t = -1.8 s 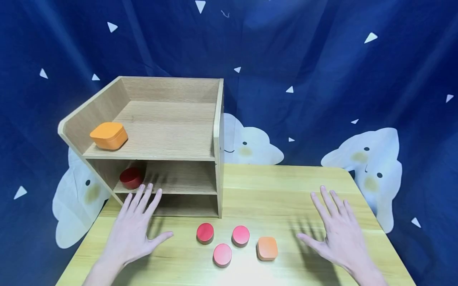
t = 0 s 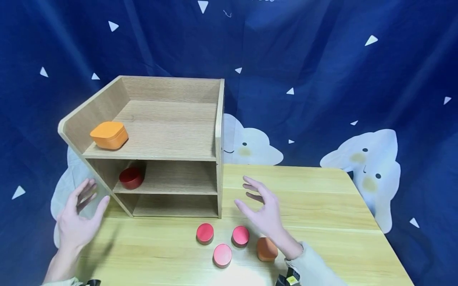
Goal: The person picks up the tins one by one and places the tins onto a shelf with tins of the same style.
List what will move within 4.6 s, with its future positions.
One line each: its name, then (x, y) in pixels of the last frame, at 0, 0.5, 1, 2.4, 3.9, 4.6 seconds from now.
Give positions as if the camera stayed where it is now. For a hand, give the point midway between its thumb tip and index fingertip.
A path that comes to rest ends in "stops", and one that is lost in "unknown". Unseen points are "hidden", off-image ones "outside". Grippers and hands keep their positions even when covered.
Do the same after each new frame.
wooden three-tier shelf: (159, 151) (159, 151) (159, 150) (162, 151) (188, 153) (204, 154)
left hand: (94, 190) (91, 183) (97, 179) (100, 179) (126, 181) (141, 181)
right hand: (238, 190) (222, 180) (217, 174) (221, 174) (248, 178) (263, 179)

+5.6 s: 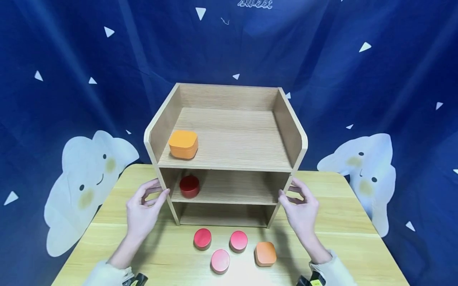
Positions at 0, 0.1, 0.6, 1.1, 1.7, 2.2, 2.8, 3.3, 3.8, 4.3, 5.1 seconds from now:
wooden three-tier shelf: (226, 160) (229, 160) (238, 160) (246, 159) stops
left hand: (162, 187) (164, 186) (175, 186) (183, 184) stops
right hand: (284, 185) (286, 185) (296, 186) (303, 184) (305, 184) (308, 191) (291, 219) (276, 238) (267, 251) (265, 256) (264, 256)

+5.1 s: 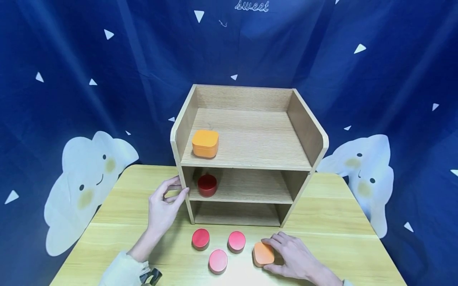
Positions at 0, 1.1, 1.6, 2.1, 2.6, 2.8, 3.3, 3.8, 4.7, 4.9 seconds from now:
orange square tin: (263, 254) (265, 246) (264, 236) (260, 226) (257, 203) (254, 196) (244, 170) (240, 152) (234, 146) (233, 146)
right hand: (262, 257) (263, 250) (263, 239) (258, 226) (256, 203) (253, 195) (243, 170) (239, 152) (232, 145) (235, 144)

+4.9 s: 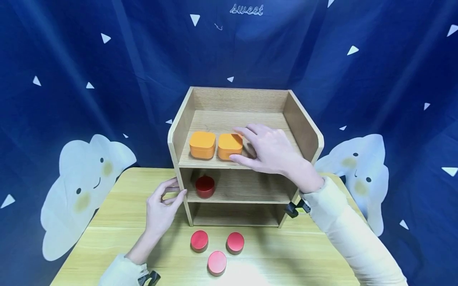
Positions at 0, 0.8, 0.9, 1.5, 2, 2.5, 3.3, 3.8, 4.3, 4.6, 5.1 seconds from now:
right hand: (232, 144) (250, 166) (252, 171) (249, 206) (242, 231) (239, 242) (232, 244) (230, 244) (230, 244) (232, 247) (237, 249)

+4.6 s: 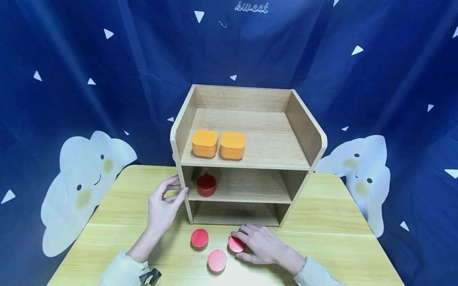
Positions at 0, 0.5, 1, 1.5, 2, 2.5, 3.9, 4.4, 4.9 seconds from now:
red round tin: (237, 244) (242, 246) (245, 246) (243, 244) (243, 239) (238, 226) (231, 199) (229, 195) (227, 192)
right hand: (232, 246) (238, 248) (241, 248) (238, 246) (237, 239) (233, 225) (227, 198) (224, 195) (223, 191)

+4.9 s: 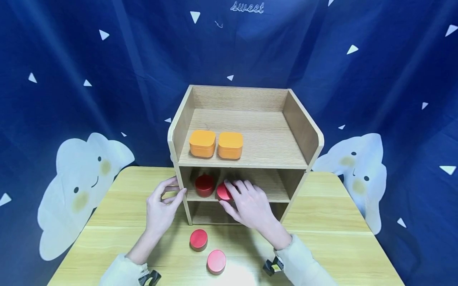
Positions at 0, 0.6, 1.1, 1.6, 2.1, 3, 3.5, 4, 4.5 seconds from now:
right hand: (221, 191) (220, 187) (220, 185) (222, 192) (227, 206) (225, 243) (220, 256) (217, 261) (217, 264)

